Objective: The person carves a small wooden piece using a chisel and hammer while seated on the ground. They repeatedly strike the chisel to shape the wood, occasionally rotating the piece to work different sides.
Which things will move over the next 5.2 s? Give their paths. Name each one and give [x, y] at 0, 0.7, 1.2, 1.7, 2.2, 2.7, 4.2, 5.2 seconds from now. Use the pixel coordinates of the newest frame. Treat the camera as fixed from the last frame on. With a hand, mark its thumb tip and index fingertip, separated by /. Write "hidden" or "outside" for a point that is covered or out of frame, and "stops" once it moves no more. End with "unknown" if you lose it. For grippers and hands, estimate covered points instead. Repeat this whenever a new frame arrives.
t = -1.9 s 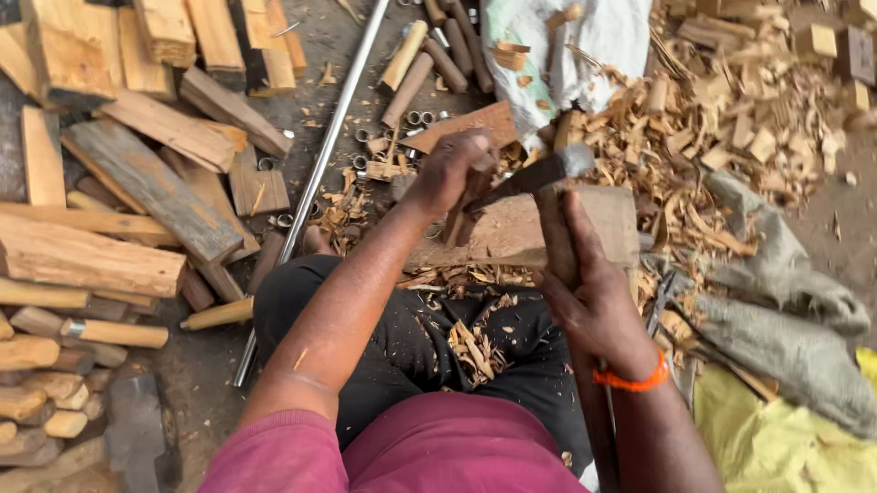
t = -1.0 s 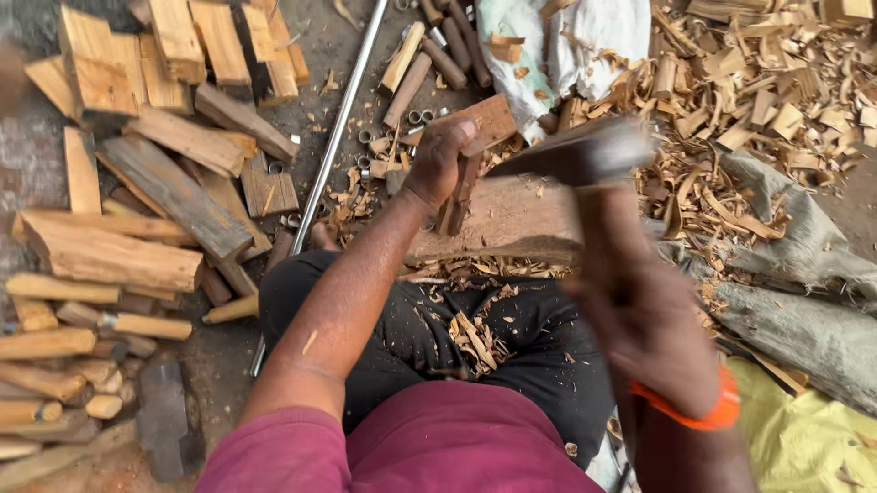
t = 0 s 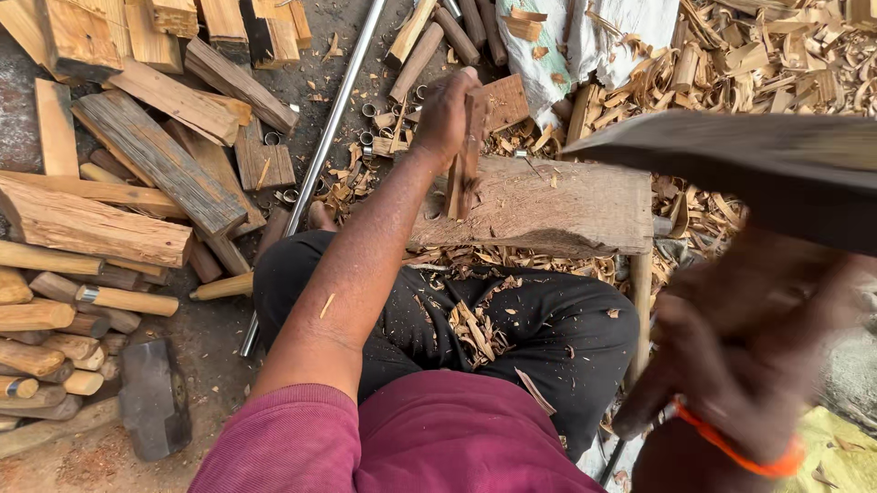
small wooden handle blank: [466, 155] [472, 174] [474, 173] [475, 172] [459, 163] [432, 160] [435, 162] [447, 170]
long-handled adze hammer: [747, 281] [690, 271] [768, 296] [685, 297] [579, 261] [574, 258] [565, 263] [673, 262]
left hand: [464, 69]/[482, 95] [484, 109]/[501, 122] [489, 102]/[501, 125] [493, 98]/[498, 122] [444, 86]/[455, 118] [392, 104]/[413, 98] [443, 96]/[442, 98] [451, 117]/[454, 134]
right hand: [632, 307]/[734, 236] [623, 280]/[690, 213] [628, 297]/[706, 231] [610, 312]/[749, 230] [565, 251]/[592, 204] [485, 356]/[488, 280] [545, 315]/[587, 245] [587, 316]/[693, 234]

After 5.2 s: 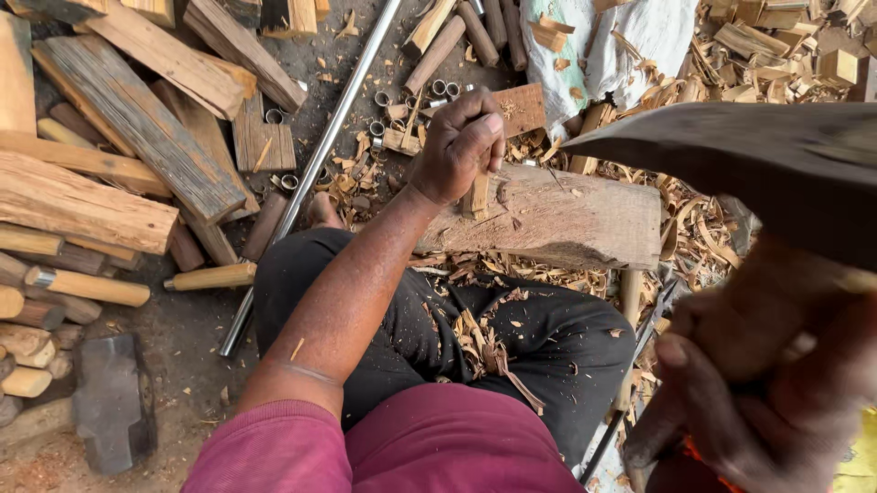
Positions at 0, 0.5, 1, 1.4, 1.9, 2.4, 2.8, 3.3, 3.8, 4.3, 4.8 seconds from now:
small wooden handle blank: [478, 175] [472, 170] [461, 167] [465, 169] [461, 163] [463, 167] [456, 158] [466, 169] [480, 177] [488, 185] [487, 182]
long-handled adze hammer: [754, 301] [673, 280] [702, 279] [567, 268] [551, 251] [540, 267] [569, 284] [565, 288] [661, 277] [855, 331] outside
left hand: [491, 121]/[488, 139] [483, 108]/[481, 119] [468, 104]/[469, 119] [474, 113]/[479, 135] [471, 115]/[475, 134] [470, 115]/[475, 134] [435, 67]/[470, 115] [464, 83]/[481, 130] [494, 121]/[503, 150] [504, 131]/[510, 156] [503, 128]/[505, 153]
right hand: [649, 345]/[774, 275] [623, 337]/[711, 262] [641, 338]/[738, 263] [543, 299]/[565, 211] [529, 286]/[561, 202] [521, 292]/[538, 208] [548, 304]/[587, 242] [543, 310]/[580, 242] [606, 307]/[709, 207] [714, 310]/[727, 308] [737, 312]/outside

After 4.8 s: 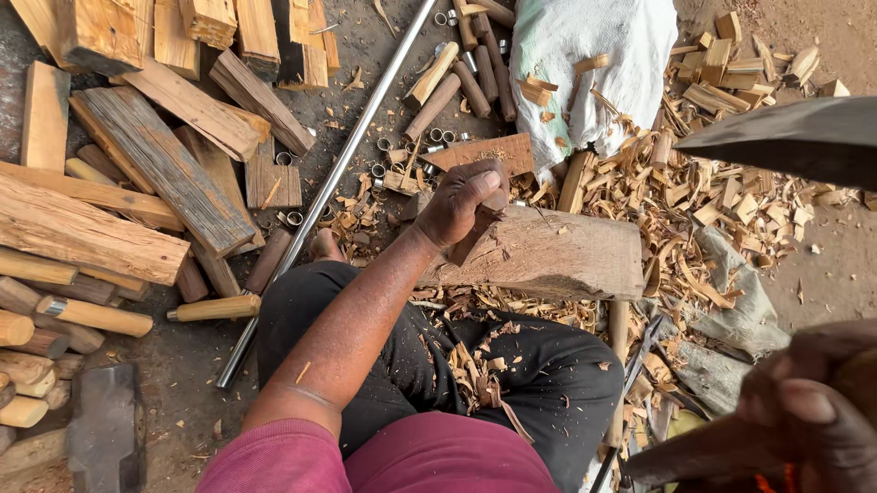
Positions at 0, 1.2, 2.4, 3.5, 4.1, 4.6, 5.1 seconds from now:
small wooden handle blank: [477, 226] [475, 224] [474, 220] [474, 221] [474, 220] [471, 215] [458, 203]
long-handled adze hammer: [843, 390] [623, 294] [744, 336] [762, 356] [615, 307] [627, 322] [574, 321]
left hand: [492, 178]/[494, 200] [490, 168]/[495, 190] [492, 172]/[494, 198] [489, 165]/[489, 190] [486, 161]/[486, 187] [479, 159]/[482, 182] [450, 129]/[474, 159]
right hand: [703, 349]/[815, 256] [599, 324]/[621, 281] [636, 348]/[699, 285] [633, 324]/[688, 273] [572, 336]/[590, 272] [574, 335]/[611, 258] [550, 335]/[589, 271]

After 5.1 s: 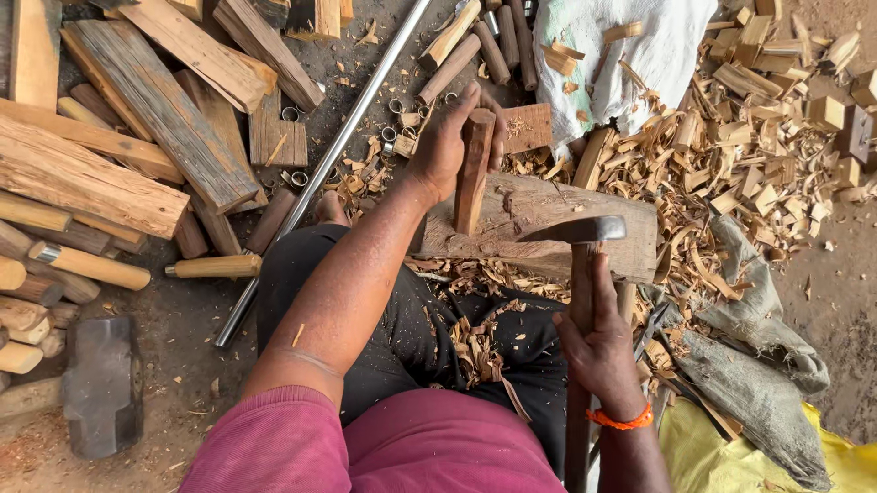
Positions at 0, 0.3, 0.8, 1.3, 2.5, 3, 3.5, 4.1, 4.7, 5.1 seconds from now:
small wooden handle blank: [473, 171] [479, 179] [481, 183] [466, 161] [488, 174] [493, 195] [416, 152] [426, 105] [468, 151] [474, 297]
long-handled adze hammer: [584, 301] [618, 301] [612, 280] [572, 291] [571, 297] [566, 289] [596, 293] [602, 311] stops
left hand: [470, 90]/[493, 125] [488, 124]/[498, 152] [485, 126]/[493, 152] [445, 75]/[484, 107] [508, 150]/[493, 123] [465, 215]/[473, 188] [399, 180]/[407, 159] [423, 115]/[443, 117] [473, 188]/[474, 164] [450, 325]/[479, 288]
right hand: [558, 314]/[604, 252] [583, 342]/[644, 269] [579, 320]/[637, 237] [544, 319]/[577, 245] [543, 313]/[592, 256] [536, 300]/[584, 241] [577, 274]/[612, 226] [644, 241]/[625, 243] [637, 251]/[628, 245] [634, 247]/[630, 244]

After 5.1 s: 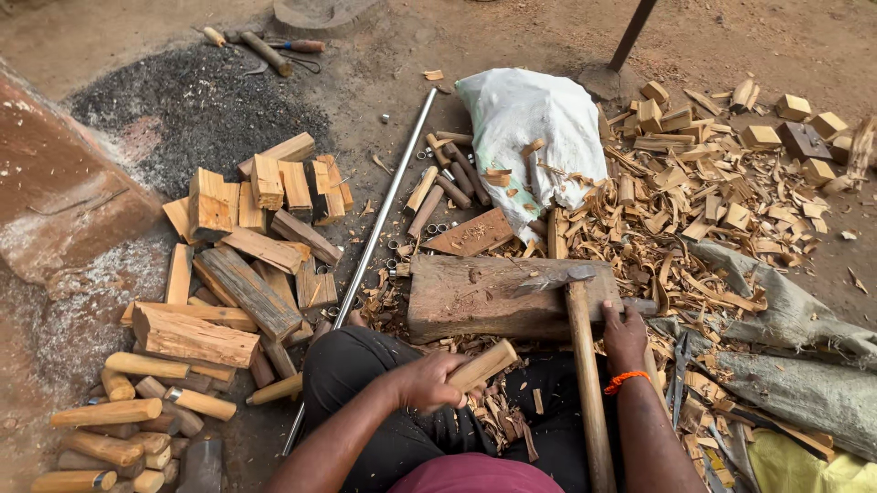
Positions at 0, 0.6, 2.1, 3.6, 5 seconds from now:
small wooden handle blank: [480, 367] [428, 314] [462, 260] [451, 266] [444, 264]
long-handled adze hammer: [582, 342] [582, 342] [582, 342] [553, 317] [522, 307]
left hand: [464, 395]/[485, 360] [430, 320]/[430, 297] [463, 233]/[463, 230] [437, 223]/[460, 241] [424, 215]/[446, 234]
right hand: [604, 289]/[607, 290] [601, 291]/[616, 280] [629, 313]/[642, 302] [541, 346]/[559, 291] [501, 394]/[495, 388]

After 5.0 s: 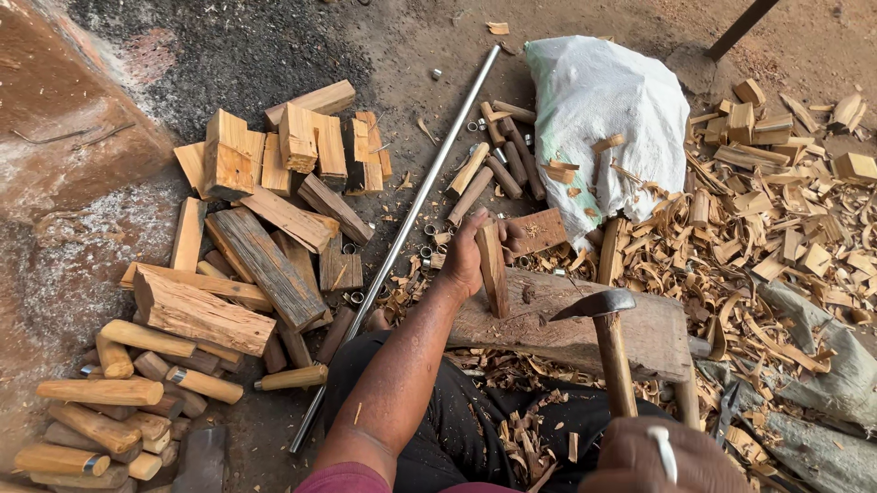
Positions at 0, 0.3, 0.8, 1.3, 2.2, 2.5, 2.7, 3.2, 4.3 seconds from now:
small wooden handle blank: [492, 268] [502, 272] [495, 268] [508, 281] [511, 290] [508, 287] [510, 288] stops
long-handled adze hammer: [617, 370] [617, 370] [617, 370] [607, 377] [681, 357] [639, 348] [644, 354] [637, 364] [579, 357]
left hand: [480, 209]/[499, 234] [493, 217]/[510, 241] [482, 214]/[505, 235] [512, 238]/[523, 251] [515, 243]/[530, 263] stops
right hand: [560, 460]/[557, 454] [518, 401]/[546, 365] [622, 375]/[669, 336] [602, 420]/[630, 346] [621, 398]/[680, 303] [618, 408]/[662, 317] [604, 399]/[648, 307] [598, 409]/[622, 327] [578, 405]/[596, 328]

